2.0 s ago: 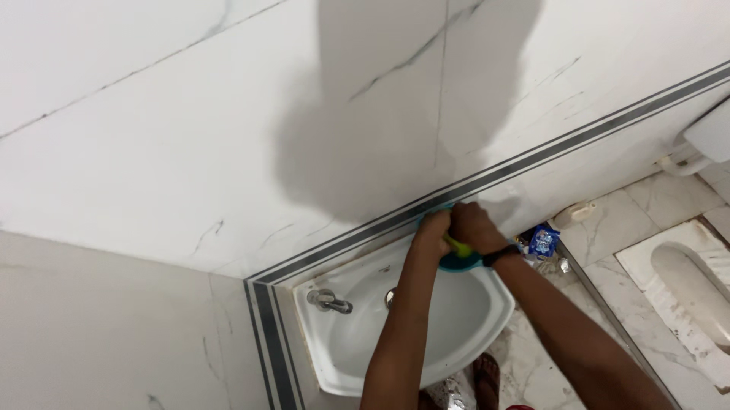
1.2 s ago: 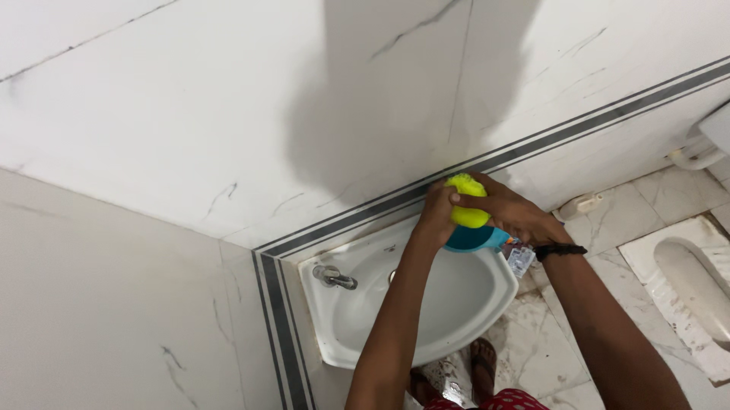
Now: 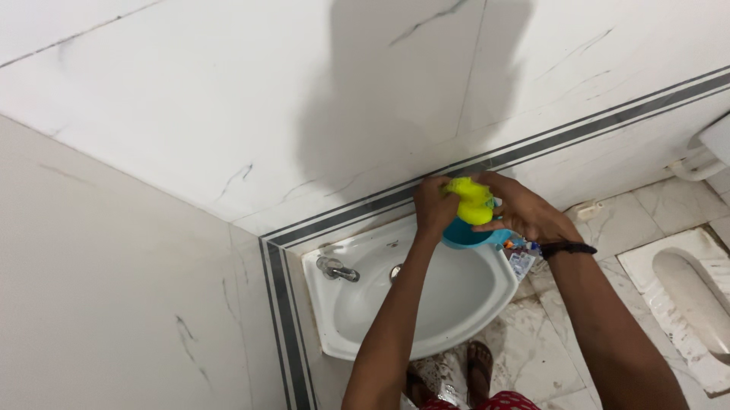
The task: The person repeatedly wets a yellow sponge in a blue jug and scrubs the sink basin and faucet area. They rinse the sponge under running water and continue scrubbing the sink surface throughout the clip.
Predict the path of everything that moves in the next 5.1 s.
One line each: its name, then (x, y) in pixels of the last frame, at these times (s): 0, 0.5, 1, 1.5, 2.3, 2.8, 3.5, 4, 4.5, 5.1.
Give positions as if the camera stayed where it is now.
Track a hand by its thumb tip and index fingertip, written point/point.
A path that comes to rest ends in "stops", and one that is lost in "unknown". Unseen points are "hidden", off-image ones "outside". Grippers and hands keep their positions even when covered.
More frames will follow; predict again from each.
yellow sponge cloth: (472, 202) (484, 200) (478, 199) (472, 193) (476, 200) (477, 211) (466, 210) (435, 223) (404, 279) (398, 327)
left hand: (453, 194)/(455, 183) (497, 226)/(492, 179) (464, 200)/(479, 181) (460, 201)/(475, 178) (464, 207)/(477, 186) (463, 215)/(476, 195) (455, 213)/(461, 189) (426, 220)/(423, 200) (402, 276)/(393, 259) (388, 339)/(390, 318)
right hand: (479, 176)/(475, 185) (494, 182)/(486, 186) (473, 224)/(465, 175) (467, 200)/(470, 186) (480, 211)/(475, 176) (481, 221)/(473, 187) (467, 227)/(464, 183) (434, 237)/(428, 199) (399, 281)/(398, 257) (406, 330)/(395, 316)

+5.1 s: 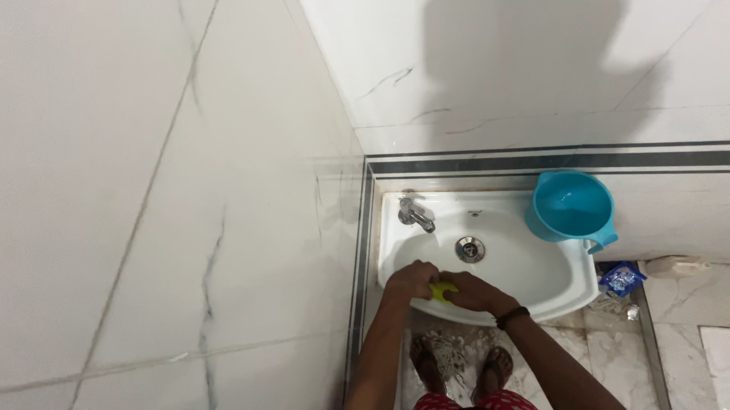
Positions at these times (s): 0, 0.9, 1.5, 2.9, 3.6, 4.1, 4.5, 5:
yellow sponge cloth: (441, 292) (460, 303) (452, 298) (466, 302) (477, 301) (479, 301) (484, 298) (497, 293)
left hand: (428, 299)/(435, 282) (452, 307)/(458, 296) (442, 300)/(450, 290) (456, 304)/(462, 295) (468, 309)/(472, 298) (471, 309)/(475, 298) (477, 304)/(477, 294) (489, 301)/(494, 290)
right hand: (449, 296)/(441, 281) (472, 303)/(461, 294) (461, 303)/(451, 288) (472, 305)/(468, 294) (483, 307)/(477, 294) (483, 306)/(479, 293) (488, 303)/(485, 293) (500, 298)/(500, 289)

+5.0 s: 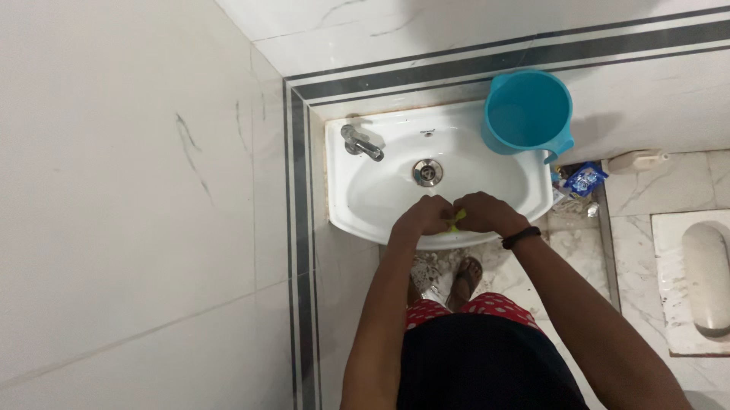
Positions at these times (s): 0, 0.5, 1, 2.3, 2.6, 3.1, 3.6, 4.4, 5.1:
yellow sponge cloth: (455, 220) (445, 221) (459, 218) (439, 212) (457, 205) (452, 209) (470, 209) (473, 201) (426, 213)
left hand: (446, 228)/(453, 217) (435, 223)/(438, 218) (448, 222)/(455, 214) (427, 215)/(432, 209) (451, 213)/(452, 201) (449, 220)/(447, 205) (470, 216)/(466, 204) (475, 210)/(471, 196) (394, 171)/(399, 159)
right hand: (458, 224)/(458, 215) (446, 226)/(439, 211) (464, 218)/(458, 214) (445, 215)/(436, 205) (465, 206)/(456, 199) (462, 208)/(457, 201) (480, 202)/(479, 203) (478, 194)/(482, 195) (441, 208)/(426, 205)

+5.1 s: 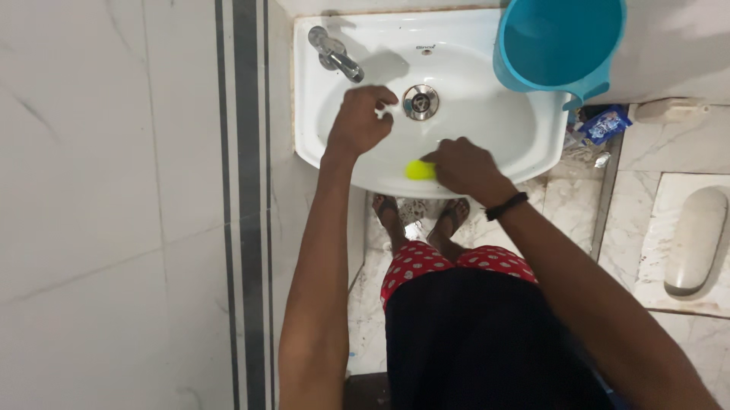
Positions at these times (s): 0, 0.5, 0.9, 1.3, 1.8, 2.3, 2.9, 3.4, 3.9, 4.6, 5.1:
yellow sponge cloth: (423, 170) (419, 167) (425, 166) (421, 163) (427, 165) (402, 161) (462, 137) (397, 155) (424, 143) (438, 144) (392, 146)
left hand: (388, 116)/(395, 101) (344, 63)/(339, 40) (342, 51)/(337, 63) (341, 49)/(333, 56) (344, 60)/(340, 66) (344, 73)/(348, 64) (345, 74)/(342, 62) stops
right hand: (442, 165)/(423, 160) (435, 164)/(424, 156) (440, 158)/(430, 156) (438, 158)/(425, 151) (443, 160)/(431, 154) (418, 164)/(392, 147) (474, 146)/(461, 127) (406, 159)/(393, 147) (429, 148)/(423, 134) (444, 147)/(438, 134) (402, 153)/(392, 136)

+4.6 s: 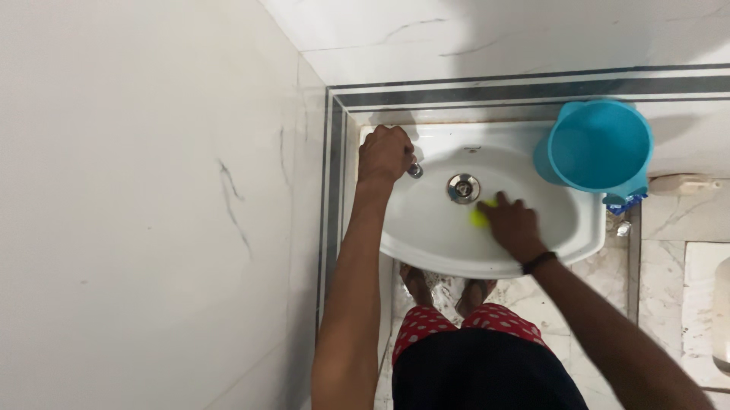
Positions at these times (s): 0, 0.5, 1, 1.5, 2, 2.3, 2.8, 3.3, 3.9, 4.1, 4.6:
yellow sponge cloth: (484, 214) (442, 216) (512, 195) (406, 210) (505, 230) (435, 234) (505, 226) (428, 236) (404, 230) (434, 242) (394, 220)
right hand: (490, 217)/(482, 206) (452, 222)/(441, 207) (516, 201)/(513, 190) (414, 222)/(409, 206) (519, 231)/(508, 222) (448, 243)/(440, 231) (522, 230)/(510, 219) (444, 242)/(430, 228) (420, 234)/(404, 224) (446, 243)/(432, 236) (408, 227)/(394, 213)

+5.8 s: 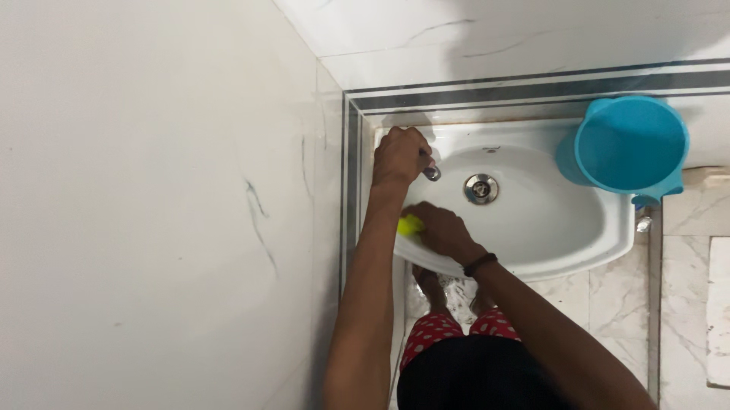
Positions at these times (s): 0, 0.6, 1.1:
yellow sponge cloth: (409, 224) (415, 204) (411, 216)
right hand: (422, 229)/(407, 212) (417, 205)/(423, 178) (415, 221)/(410, 194)

